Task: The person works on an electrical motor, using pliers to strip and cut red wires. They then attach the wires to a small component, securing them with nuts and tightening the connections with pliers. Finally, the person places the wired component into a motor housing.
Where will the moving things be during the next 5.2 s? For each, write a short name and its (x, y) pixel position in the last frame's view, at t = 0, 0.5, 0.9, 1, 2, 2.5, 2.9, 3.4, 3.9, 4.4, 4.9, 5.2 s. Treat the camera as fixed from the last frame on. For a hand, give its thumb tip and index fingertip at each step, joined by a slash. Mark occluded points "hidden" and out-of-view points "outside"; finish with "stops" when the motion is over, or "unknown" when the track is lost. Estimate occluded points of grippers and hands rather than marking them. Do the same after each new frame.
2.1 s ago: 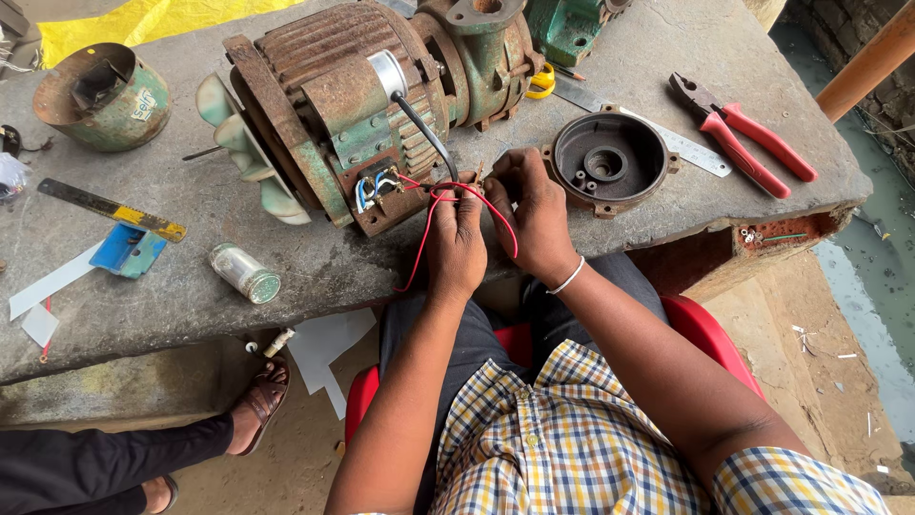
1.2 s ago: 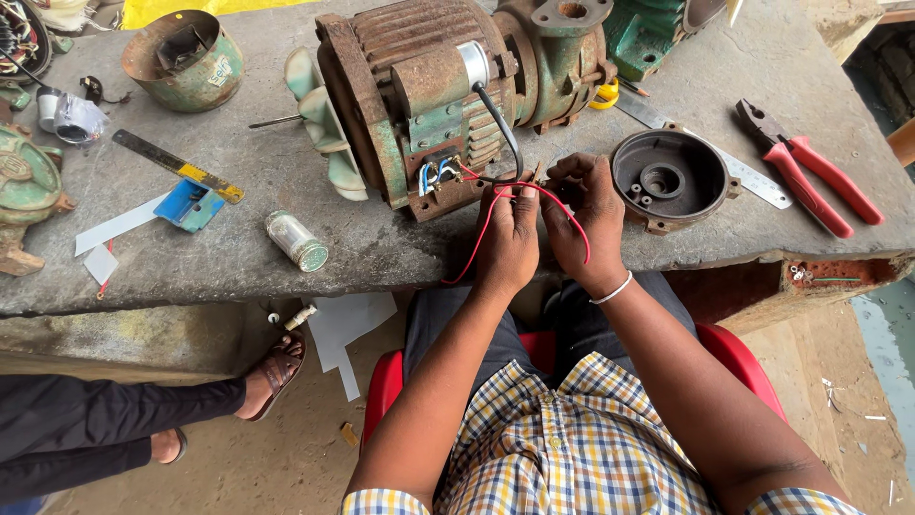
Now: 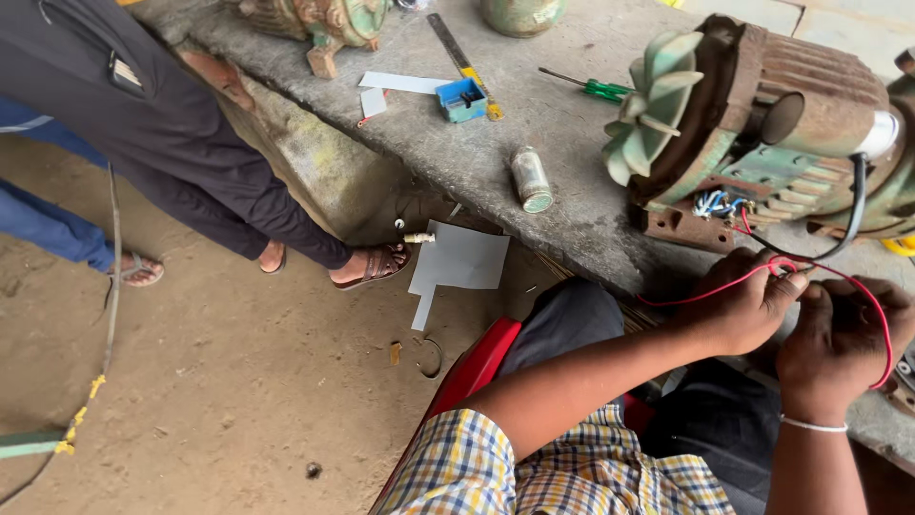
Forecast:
red-brown switch plate with brass contacts: hidden hidden hidden hidden hidden hidden hidden hidden (785, 311) (728, 238) (741, 263) (753, 301)
red wire: (866, 293) (871, 318) (869, 321) (880, 323) (889, 299) (902, 269) (877, 275) (838, 320) (844, 311) outside (827, 271) (827, 271)
red wire: (719, 289) (724, 299) (725, 305) (730, 308) (734, 298) (732, 292) (739, 296) (721, 285) (634, 261) (560, 235) (581, 230) (594, 246)
left hand: (805, 276)/(792, 283) (819, 288)/(795, 276) (820, 284)/(807, 271) (821, 288)/(813, 269) (822, 276)/(799, 267) (823, 280)/(808, 284) (822, 275)/(800, 268) (818, 279)/(800, 258) (781, 292)/(819, 271) (705, 228)/(750, 193) (716, 247)/(755, 225) (732, 264)/(784, 273)
right hand: (813, 293)/(856, 294) (809, 295)/(856, 287) (818, 295)/(863, 293) (819, 292)/(866, 289) (810, 288)/(836, 283) (819, 290)/(846, 292) (829, 302)/(843, 290) (864, 324)/(887, 314) (900, 392)/(899, 376) outside outside outside

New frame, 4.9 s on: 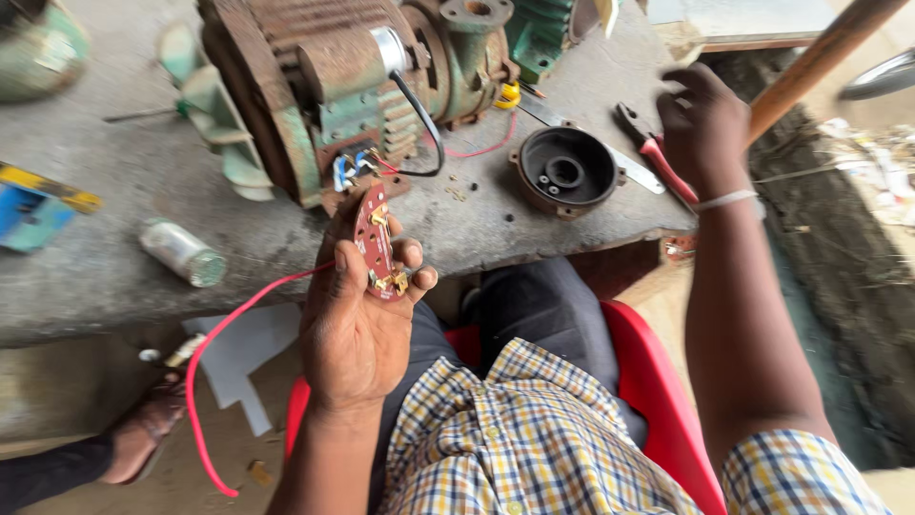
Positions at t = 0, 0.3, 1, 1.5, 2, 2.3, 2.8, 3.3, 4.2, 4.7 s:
red-handled pliers: (653, 149) (650, 157) (548, 362) (500, 380) (494, 369) (498, 362) (518, 346) (629, 279) (685, 153) (685, 153)
red-brown switch plate with brass contacts: (377, 243) (425, 252) (433, 253) (430, 250) (424, 252) (417, 254) (439, 233) (413, 257) (450, 248) (436, 236)
red wire: (197, 352) (265, 320) (329, 335) (348, 343) (342, 345) (333, 346) (417, 337) (335, 195) (390, 265) (341, 246)
left hand: (336, 256)/(367, 197) (380, 242)/(430, 209) (398, 257)/(437, 216) (397, 262)/(429, 223) (390, 268)/(427, 229) (382, 268)/(420, 227) (425, 255)/(437, 217) (387, 236)/(417, 229) (444, 262)/(422, 210) (414, 244)/(413, 199)
right hand: (661, 95)/(665, 76) (652, 185)/(677, 155) (588, 402)/(535, 354) (547, 408)/(479, 397) (544, 395)/(478, 390) (550, 387)/(484, 386) (526, 398)/(521, 324) (602, 308)/(615, 253) (475, 288)/(466, 287) (456, 293)/(463, 272)

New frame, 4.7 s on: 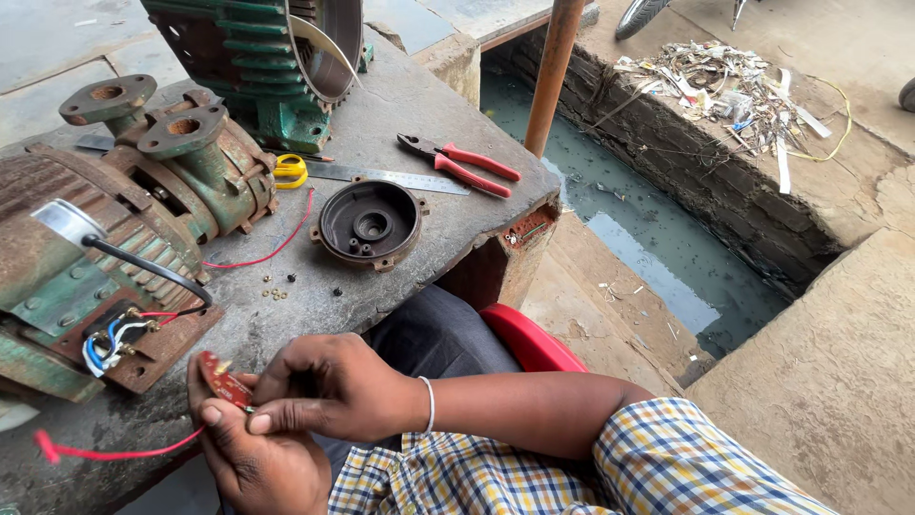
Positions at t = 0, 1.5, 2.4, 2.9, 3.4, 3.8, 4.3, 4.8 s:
red-brown switch plate with brass contacts: (226, 383) (251, 282) (247, 318) (186, 409) (180, 462) (221, 439) (265, 419) (251, 432)
red wire: (114, 455) (125, 309) (237, 289) (209, 402) (227, 496) (285, 476) (444, 333) (409, 342)
left hand: (196, 408)/(202, 354) (222, 302)/(222, 280) (248, 304)/(250, 295) (221, 385)/(230, 348) (273, 403)/(277, 352) (322, 388)/(308, 348) (350, 390)/(300, 352) (355, 394)/(300, 353)
right hand: (266, 429)/(270, 402) (269, 308)/(269, 284) (292, 309)/(288, 301) (348, 273)/(340, 265) (329, 401)/(322, 367) (339, 409)/(327, 364) (371, 390)/(367, 342) (384, 397)/(372, 343)

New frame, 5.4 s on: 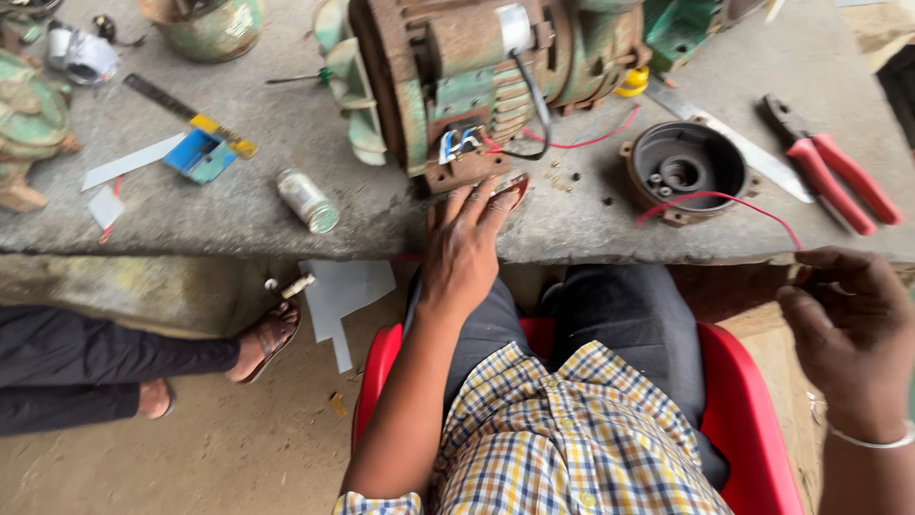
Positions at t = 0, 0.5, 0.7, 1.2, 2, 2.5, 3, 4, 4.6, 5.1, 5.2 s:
red-handled pliers: (818, 157) (818, 157) (818, 157) (809, 161) (670, 336) (672, 333) (678, 337) (710, 311) (810, 170) (783, 185) (783, 185)
red-brown switch plate with brass contacts: (509, 190) (486, 200) stops
red wire: (729, 197) (595, 261) (572, 269) (616, 268) (648, 273) (638, 280) (640, 283) (631, 301) (644, 324) (578, 384) (630, 304)
left hand: (489, 220)/(506, 187) (600, 232)/(618, 206) (602, 247)/(622, 221) (610, 270)/(608, 257) (653, 281)/(650, 273) (664, 297)/(663, 282) (671, 304)/(668, 284) (673, 306)/(614, 315) (654, 315)/(648, 304) (623, 301)/(615, 299) (616, 302)/(616, 300)
right hand: (786, 291)/(806, 275) (607, 363)/(601, 339) (694, 305)/(717, 267) (801, 172)/(841, 156) (651, 385)/(646, 346) (645, 378)/(644, 343) (643, 371)/(651, 330) (680, 344)/(664, 320) (798, 197)/(839, 148) (646, 309)/(639, 293) (644, 316)/(651, 304)

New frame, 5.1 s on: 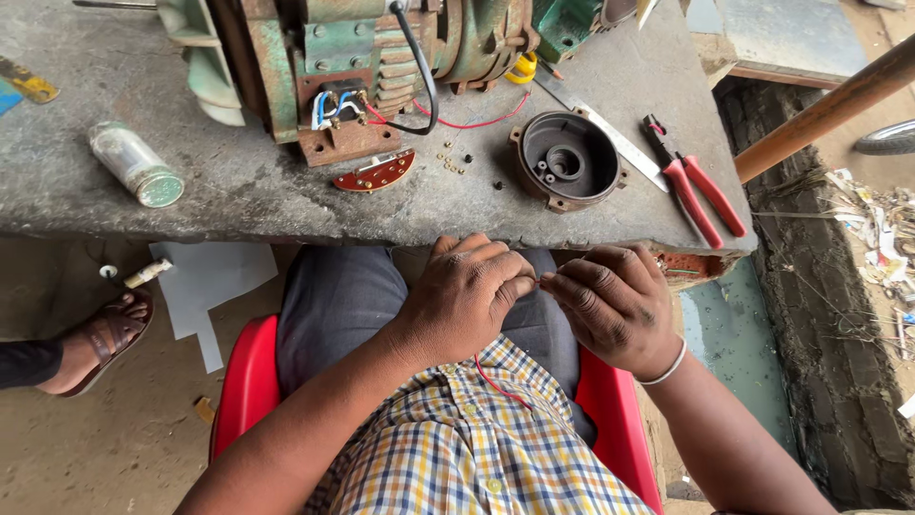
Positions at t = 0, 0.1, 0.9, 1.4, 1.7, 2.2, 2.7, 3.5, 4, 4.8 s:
red-brown switch plate with brass contacts: (375, 173) (375, 173) (375, 173) (375, 173) (375, 173) (375, 173) (375, 173) (375, 173) (375, 173) (409, 156)
red wire: (482, 369) (536, 285) (521, 289) (512, 291) (509, 292) (501, 286) (498, 286) (487, 283) (488, 283) (516, 288)
left hand: (530, 283)/(522, 279) (523, 283)/(523, 281) (504, 308)/(506, 296) (492, 295)/(499, 277) (489, 298)/(495, 281) (479, 291)/(488, 275) (473, 288)/(483, 273) (461, 282)/(470, 269) (463, 281)/(467, 271) (419, 180)/(403, 158)
right hand: (551, 290)/(546, 274) (549, 297)/(556, 286) (525, 302)/(528, 295) (529, 301)/(545, 295) (525, 278)/(523, 301) (523, 312)/(545, 284) (514, 304)/(525, 291) (505, 302)/(518, 290) (513, 278)/(514, 293) (518, 301)/(517, 283)

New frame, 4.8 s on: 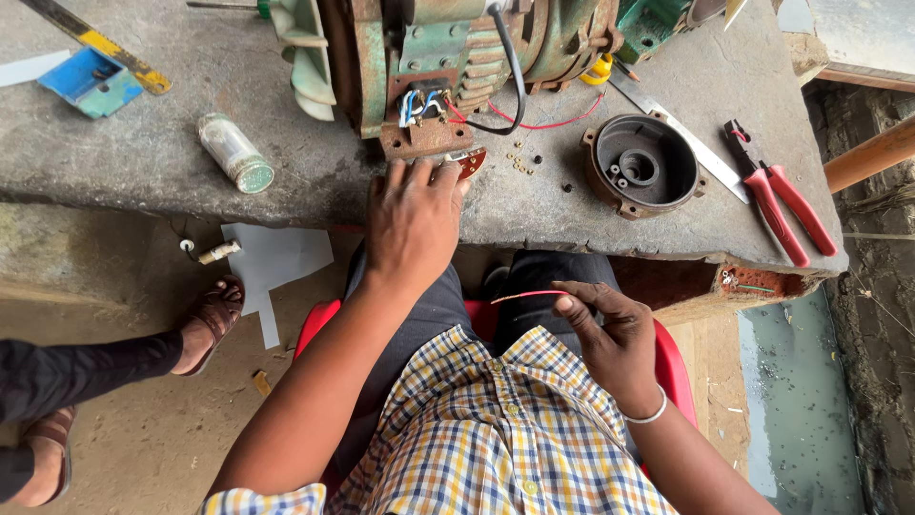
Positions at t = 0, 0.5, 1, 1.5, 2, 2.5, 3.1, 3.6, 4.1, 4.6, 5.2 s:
red-brown switch plate with brass contacts: (460, 163) (482, 195) (524, 228) (538, 244) (493, 256) (419, 284) (427, 278) (436, 284) (435, 283) (435, 284) (442, 295)
red wire: (558, 293) (588, 272) (586, 275) (572, 277) (505, 251) (403, 354) (419, 346) (453, 344) (456, 345) (453, 349) (452, 355)
left hand: (466, 186)/(452, 165) (482, 224)/(473, 169) (522, 246)/(513, 225) (533, 260)/(523, 236) (497, 275)/(502, 262) (399, 266)/(428, 300) (416, 263)/(458, 246) (431, 267)/(462, 251) (436, 269)/(463, 255) (436, 271)/(464, 261) (454, 279)/(476, 263)
right hand: (559, 306)/(558, 289) (599, 286)/(593, 271) (600, 291)/(597, 280) (582, 293)/(588, 278) (496, 325)/(504, 288) (522, 165)/(520, 163) (512, 239)/(507, 234) (469, 267)/(461, 260) (459, 276)/(461, 261) (471, 277)/(476, 260) (474, 274)/(477, 266)

